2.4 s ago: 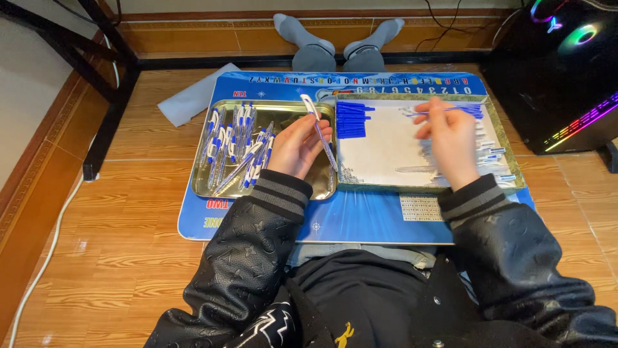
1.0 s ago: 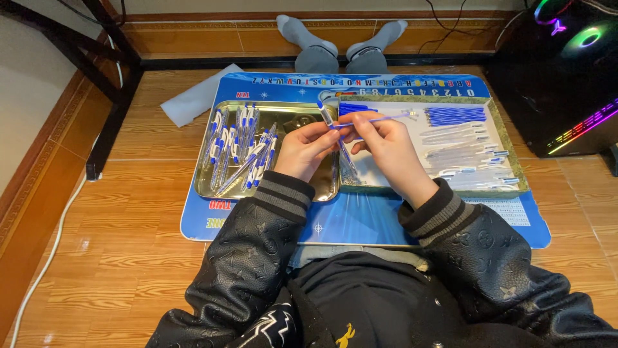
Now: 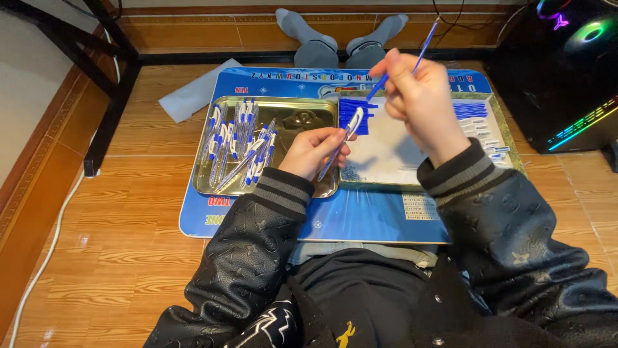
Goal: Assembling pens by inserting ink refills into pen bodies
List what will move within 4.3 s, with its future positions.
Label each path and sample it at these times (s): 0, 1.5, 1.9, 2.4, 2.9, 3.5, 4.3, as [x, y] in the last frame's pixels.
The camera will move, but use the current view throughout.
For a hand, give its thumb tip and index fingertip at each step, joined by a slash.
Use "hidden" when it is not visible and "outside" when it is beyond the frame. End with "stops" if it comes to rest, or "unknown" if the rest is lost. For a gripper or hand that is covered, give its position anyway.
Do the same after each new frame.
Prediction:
clear pen barrel with white clip: [341, 143] [335, 138] [330, 128] [342, 115] [364, 100] [388, 60] [414, 63]
blue ink refill: [423, 52] hidden [370, 112] [395, 105] [415, 75] [434, 45] [459, 65]
blue pen plunger: [378, 87] [353, 114] hidden hidden hidden hidden hidden
left hand: [340, 133]/[352, 138] [330, 122]/[335, 122] [313, 118]/[309, 113] [303, 108]/[317, 115] [324, 120]/[331, 118] [338, 134]/[345, 129] [334, 130]/[342, 126]
right hand: [390, 59]/[373, 78] [353, 116]/[354, 117] [349, 127]/[340, 122] [363, 117]/[359, 111] [372, 90]/[369, 85] [390, 58]/[379, 55] [417, 80]/[417, 62]

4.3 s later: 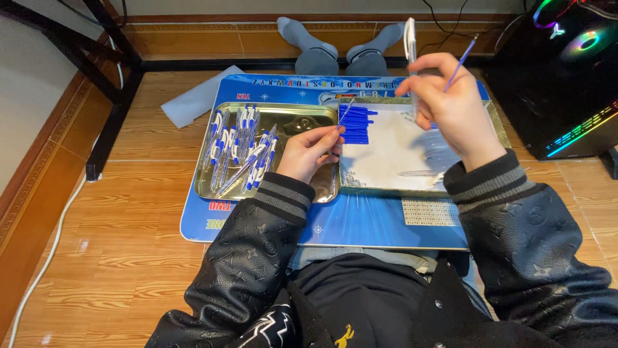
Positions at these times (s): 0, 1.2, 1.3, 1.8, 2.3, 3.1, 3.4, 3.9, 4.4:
clear pen barrel with white clip: [412, 68] [462, 151] [460, 152] [461, 152] hidden hidden hidden hidden hidden
blue ink refill: [457, 70] [497, 145] [495, 145] [495, 144] [463, 132] [399, 107] [380, 128] [354, 156] [351, 160]
blue ink refill: [345, 114] [344, 114] [345, 114] [343, 113] [343, 114] [353, 122] [339, 119] [329, 112] [329, 112]
left hand: [334, 133]/[342, 130] [334, 133]/[342, 130] [334, 133]/[341, 131] [333, 136]/[339, 129] [334, 133]/[339, 128] [344, 144]/[344, 139] [335, 136]/[336, 134] [327, 130]/[328, 127] [327, 129]/[328, 127]
right hand: [415, 84]/[415, 66] [483, 161]/[479, 152] [482, 163]/[478, 154] [474, 166]/[475, 153] [410, 120]/[399, 111] [366, 109]/[360, 102] [358, 138]/[353, 136] [350, 176]/[348, 171] [350, 179]/[346, 173]

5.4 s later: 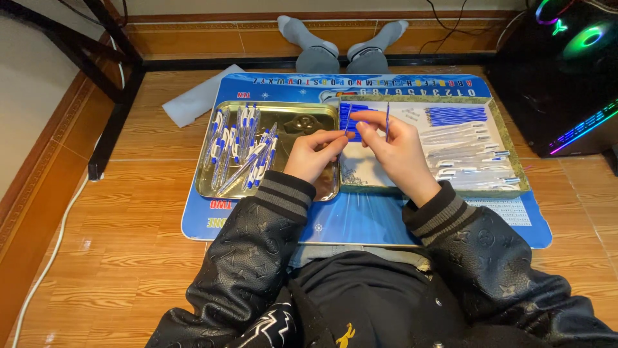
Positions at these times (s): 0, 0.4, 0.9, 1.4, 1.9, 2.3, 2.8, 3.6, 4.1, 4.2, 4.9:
blue ink refill: [387, 122] [381, 119] [433, 88] hidden hidden hidden [423, 111] [400, 123] stops
blue ink refill: [347, 123] [349, 137] [427, 91] [449, 108] [448, 111] [448, 110] hidden hidden hidden hidden hidden
left hand: [347, 141]/[346, 133] [348, 144]/[350, 136] [340, 136]/[348, 134] [338, 137]/[347, 135] [338, 136]/[348, 134] [339, 138]/[349, 137] [334, 142]/[340, 136] [330, 152]/[336, 141] [318, 152]/[311, 132] [315, 151]/[306, 130] [309, 138]/[311, 128]
right hand: [361, 126]/[354, 116] [353, 128]/[350, 117] [422, 96]/[421, 90] [451, 111]/[451, 106] [452, 113]/[456, 109] [452, 114]/[457, 108] [426, 96]/[398, 109] [399, 111]/[378, 123] stops

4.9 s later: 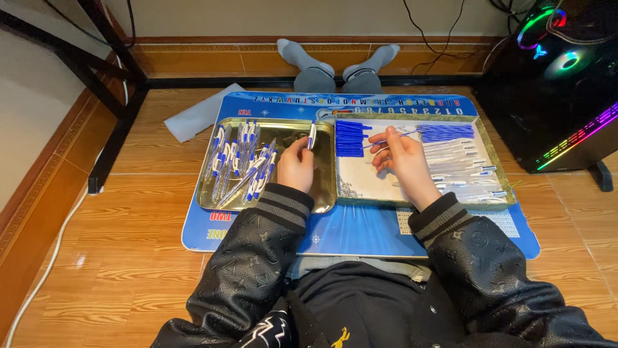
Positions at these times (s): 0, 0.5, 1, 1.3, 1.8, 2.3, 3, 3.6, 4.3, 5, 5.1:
clear pen barrel with white clip: [311, 143] [330, 147] [325, 143] [338, 148] [341, 152] [339, 155] [343, 154] [347, 161] [337, 167] [335, 157] [335, 157]
blue ink refill: [393, 139] [387, 142] [389, 141] [390, 139] [374, 152] [375, 149] [376, 143] [384, 137] [381, 130] [402, 94] [388, 101]
blue pen plunger: hidden hidden hidden hidden hidden hidden hidden [351, 150] [358, 131] [364, 113] [361, 121]
left hand: [306, 153]/[308, 143] [328, 136]/[333, 134] [317, 131]/[323, 124] [327, 138]/[329, 133] [330, 140]/[328, 137] [335, 139]/[329, 135] [341, 148]/[337, 139] [345, 153]/[344, 149] [345, 156]/[345, 150] [334, 142]/[347, 151] [334, 142]/[346, 150]
right hand: [391, 127]/[371, 140] [385, 132]/[368, 140] [379, 138]/[364, 141] [383, 135]/[366, 136] [354, 142]/[340, 139] [360, 142]/[345, 144] [364, 138]/[347, 140] [370, 133]/[352, 137] [355, 131]/[346, 129] [377, 112]/[375, 106] [373, 121]/[370, 114]

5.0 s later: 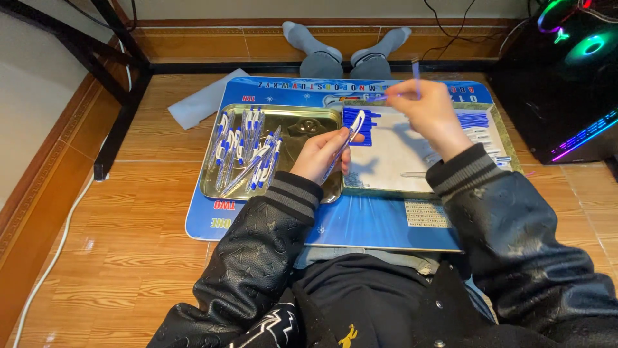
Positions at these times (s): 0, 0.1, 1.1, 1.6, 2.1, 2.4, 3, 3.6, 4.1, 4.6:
clear pen barrel with white clip: [345, 145] [344, 145] [346, 149] [350, 143] [341, 133] [357, 127] [369, 102] [456, 41] [470, 130] [468, 149]
blue ink refill: [417, 79] [402, 86] [372, 117] [379, 113] [380, 143] [410, 122] [404, 94] [498, 49] [473, 118] [490, 147]
blue pen plunger: [377, 99] [372, 107] [363, 121] hidden hidden hidden hidden hidden hidden hidden
left hand: [344, 129]/[357, 138] [344, 129]/[356, 138] [347, 133]/[358, 142] [347, 131]/[352, 126] [328, 125]/[325, 113] [323, 119]/[330, 118] [348, 138]/[352, 134] [349, 142]/[354, 137] [347, 137]/[351, 134] [347, 136]/[351, 133]
right hand: [390, 97]/[388, 92] [385, 107]/[383, 100] [369, 127]/[366, 125] [370, 127]/[367, 121] [361, 155]/[351, 144] [379, 137]/[371, 126] [371, 104]/[367, 99] [452, 53]/[448, 47] [459, 123]/[460, 111] [477, 157]/[482, 144]

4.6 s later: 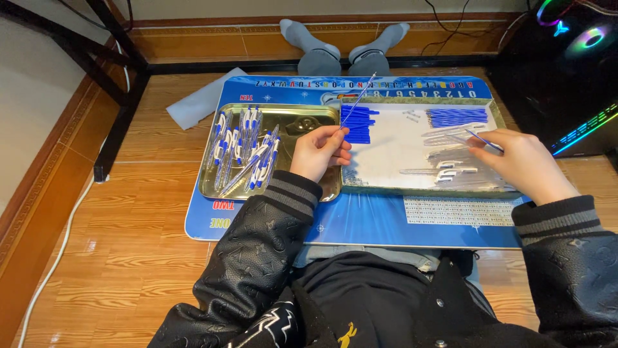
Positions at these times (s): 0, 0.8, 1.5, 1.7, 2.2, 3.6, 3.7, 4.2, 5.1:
blue ink refill: [487, 142] [488, 153] [493, 143] [473, 119] [440, 81] [371, 157] [378, 148] [416, 95] [440, 91]
blue ink refill: [358, 101] [357, 99] [356, 99] [363, 100] [378, 112] [354, 97] [359, 98] [408, 86] [452, 114]
right hand: [474, 152]/[479, 139] [476, 167]/[477, 157] [474, 155]/[480, 146] [448, 126]/[445, 118] [409, 85]/[397, 81] [358, 168]/[353, 166] [365, 142]/[359, 140] [401, 93]/[400, 92] [456, 114]/[458, 109]

